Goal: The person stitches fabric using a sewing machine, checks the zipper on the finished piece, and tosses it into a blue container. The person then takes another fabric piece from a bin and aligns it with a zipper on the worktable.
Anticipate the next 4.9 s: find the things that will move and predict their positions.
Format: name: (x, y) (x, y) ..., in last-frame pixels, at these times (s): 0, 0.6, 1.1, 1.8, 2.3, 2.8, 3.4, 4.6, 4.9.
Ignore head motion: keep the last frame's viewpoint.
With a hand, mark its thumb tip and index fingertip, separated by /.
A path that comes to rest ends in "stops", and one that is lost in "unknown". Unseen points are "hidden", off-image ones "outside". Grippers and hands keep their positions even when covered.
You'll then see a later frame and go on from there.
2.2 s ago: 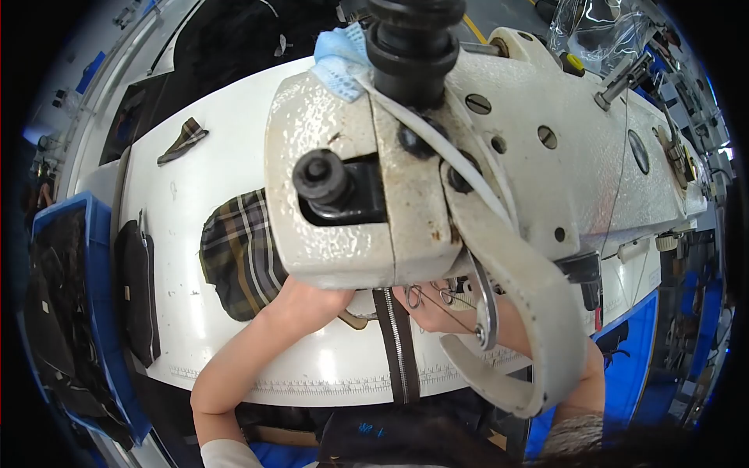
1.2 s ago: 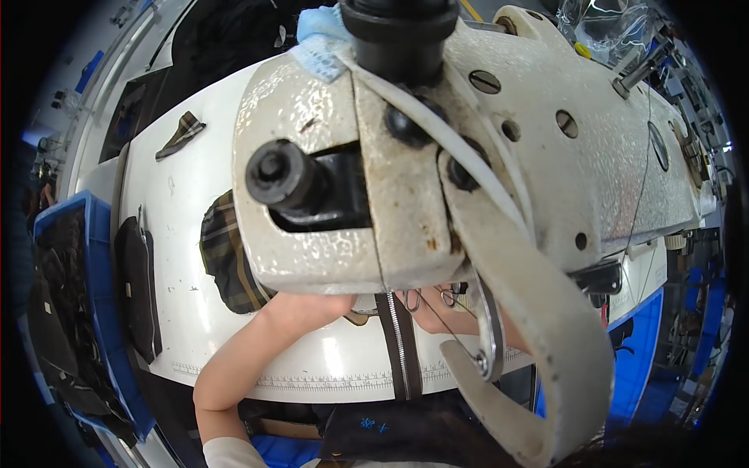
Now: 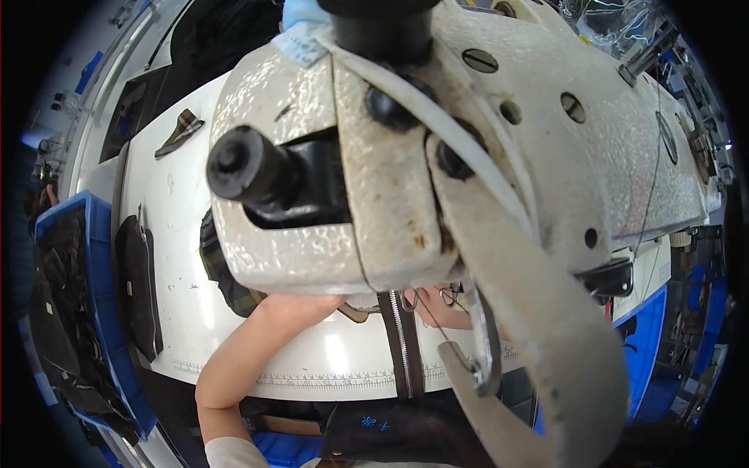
plaid-lined dark fabric piece with zipper: (225, 275) (228, 266) (234, 254) (226, 283) (232, 287) hidden hidden (256, 312) (258, 313)
left hand: (343, 268)/(356, 247) (342, 271)/(358, 251) (345, 274)/(361, 257) (358, 284)/(364, 258) (348, 284)/(358, 267) (348, 269)/(371, 249) (352, 273)/(374, 252) (367, 289)/(383, 267) (377, 284)/(393, 263)
right hand: (405, 319)/(394, 292) (396, 317)/(386, 287) (397, 311)/(388, 278) (420, 310)/(417, 300) (424, 311)/(414, 292) (426, 310)/(433, 309) (427, 309)/(429, 308) (420, 315)/(423, 311) (425, 317)/(426, 314)

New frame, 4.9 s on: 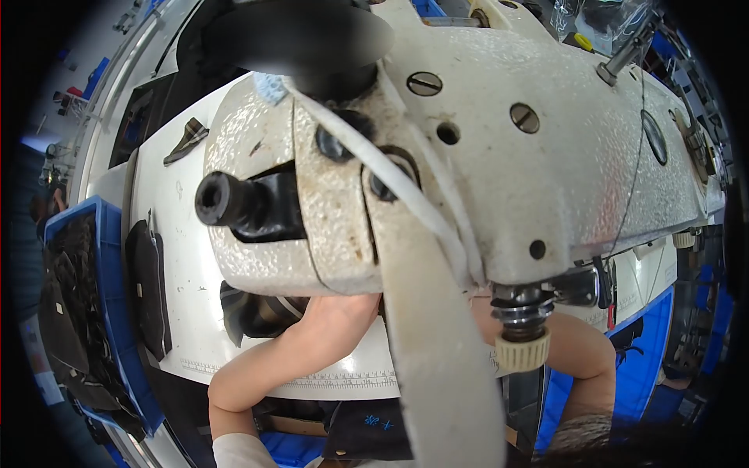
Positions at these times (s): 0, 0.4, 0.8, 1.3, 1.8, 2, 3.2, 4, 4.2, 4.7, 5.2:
plaid-lined dark fabric piece with zipper: (262, 314) (266, 312) (270, 309) (281, 304) (308, 308) (281, 305) (391, 340) (284, 310) (275, 315) (394, 339) (292, 303)
left hand: (377, 287)/(391, 267) (373, 295)/(385, 277) (374, 292)/(384, 275) (376, 301)/(379, 282) (346, 357)/(356, 335) (362, 334)/(362, 294) (355, 346)/(379, 316) (358, 315)/(352, 276) (363, 326)/(374, 292) (378, 315)/(388, 288) (372, 285)/(382, 266)
right hand: (425, 319)/(426, 316) (419, 312)/(424, 308) (423, 314)/(426, 312) (423, 302)/(419, 296) (421, 344)/(407, 326) (422, 344)/(410, 325) (424, 349)/(430, 337) (420, 319)/(427, 316) (421, 327)/(425, 323) (431, 329)/(434, 326) (425, 310)/(429, 306)

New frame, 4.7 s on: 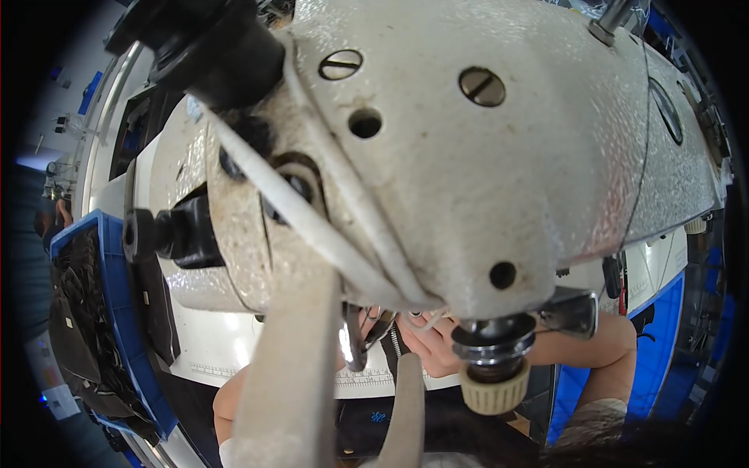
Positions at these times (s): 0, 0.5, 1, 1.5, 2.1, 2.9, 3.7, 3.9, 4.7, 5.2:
plaid-lined dark fabric piece with zipper: (392, 337) (288, 304) (392, 336) (393, 343) (292, 315) (383, 310) (393, 314) (397, 314) hidden hidden
left hand: (375, 313)/(383, 285) (368, 282)/(377, 263) (352, 331)/(382, 302) (367, 334)/(390, 313) (354, 306)/(372, 292) (323, 283)/(338, 267) (341, 257)/(357, 234) (344, 255)/(359, 231) (348, 248)/(364, 224) (352, 250)/(369, 227)
right hand: (431, 325)/(434, 323) (425, 305)/(429, 301) (418, 344)/(410, 325) (414, 347)/(413, 323) (426, 326)/(428, 316) (423, 302)/(434, 305) (422, 309)/(433, 307) (426, 311)/(432, 309) (430, 308)/(438, 303) (432, 305)/(437, 303)

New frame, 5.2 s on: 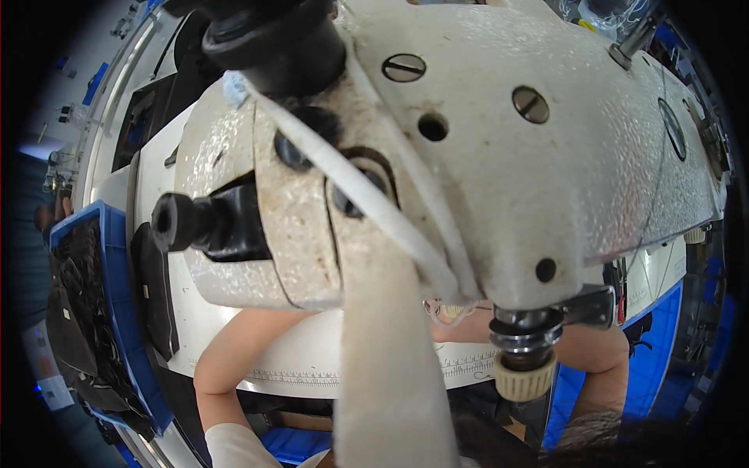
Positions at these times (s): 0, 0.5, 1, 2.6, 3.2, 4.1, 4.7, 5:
plaid-lined dark fabric piece with zipper: hidden hidden (268, 315) (310, 311) (295, 268) (280, 269) (265, 310) (264, 320)
left hand: (361, 251)/(378, 228) (371, 260)/(389, 237) (384, 285)/(403, 262) (357, 341)/(357, 311) (385, 260)/(386, 232) (349, 316)/(351, 293) (375, 291)/(386, 265) (377, 288)/(388, 259)
right hand: (438, 307)/(443, 306) (437, 315)/(441, 309) (417, 315)/(421, 304) (423, 297)/(426, 291) (422, 297)/(412, 273) (426, 309)/(415, 285) (428, 311)/(434, 305) (443, 318)/(447, 309)

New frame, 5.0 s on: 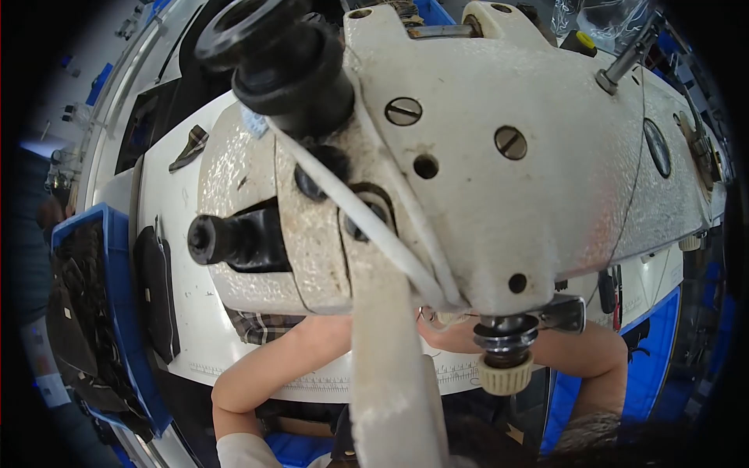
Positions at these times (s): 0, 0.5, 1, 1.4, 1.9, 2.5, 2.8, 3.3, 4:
plaid-lined dark fabric piece with zipper: (267, 325) (268, 324) (254, 317) (250, 316) (254, 317) (271, 321) (279, 316) (280, 304) (279, 272)
left hand: (376, 296)/(388, 268) (380, 290)/(390, 271) (373, 289)/(380, 268) (371, 293)/(378, 273) (373, 296)/(379, 275) (396, 308)/(406, 283) (373, 305)/(383, 285) (366, 291)/(383, 271) (374, 292)/(380, 272)
right hand: (440, 326)/(445, 317) (436, 324)/(444, 319) (426, 313)/(433, 309) (427, 314)/(436, 311) (430, 314)/(435, 308) (427, 319)/(435, 314) (438, 315)/(450, 316) (435, 313)/(437, 312) (427, 292)/(411, 278)

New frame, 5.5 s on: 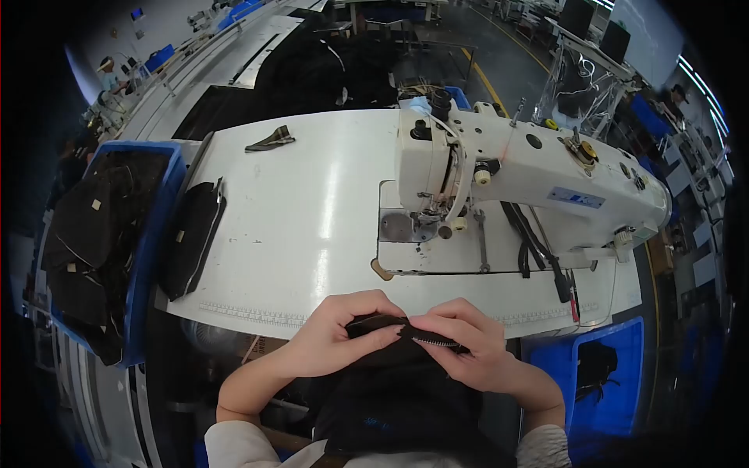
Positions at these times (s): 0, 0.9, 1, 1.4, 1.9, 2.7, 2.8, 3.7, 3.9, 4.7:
plaid-lined dark fabric piece with zipper: (398, 339) (404, 347) (396, 350) (383, 351) (392, 331) (406, 341) (403, 339) (405, 351) (410, 344) (415, 346)
left hand: (395, 332)/(402, 322) (387, 330)/(391, 319) (393, 328)/(391, 316) (391, 325)/(384, 324) (312, 315)/(300, 274) (381, 331)/(402, 309) (380, 330)/(403, 310) (400, 339)/(407, 330) (402, 345)/(411, 337) (402, 338)/(401, 340)
right hand: (422, 338)/(417, 316) (419, 328)/(418, 318) (420, 332)/(414, 325) (419, 338)/(415, 333) (437, 329)/(433, 309) (423, 335)/(416, 296) (426, 334)/(418, 301) (427, 333)/(433, 322) (428, 329)/(434, 319) (431, 344)/(438, 340)

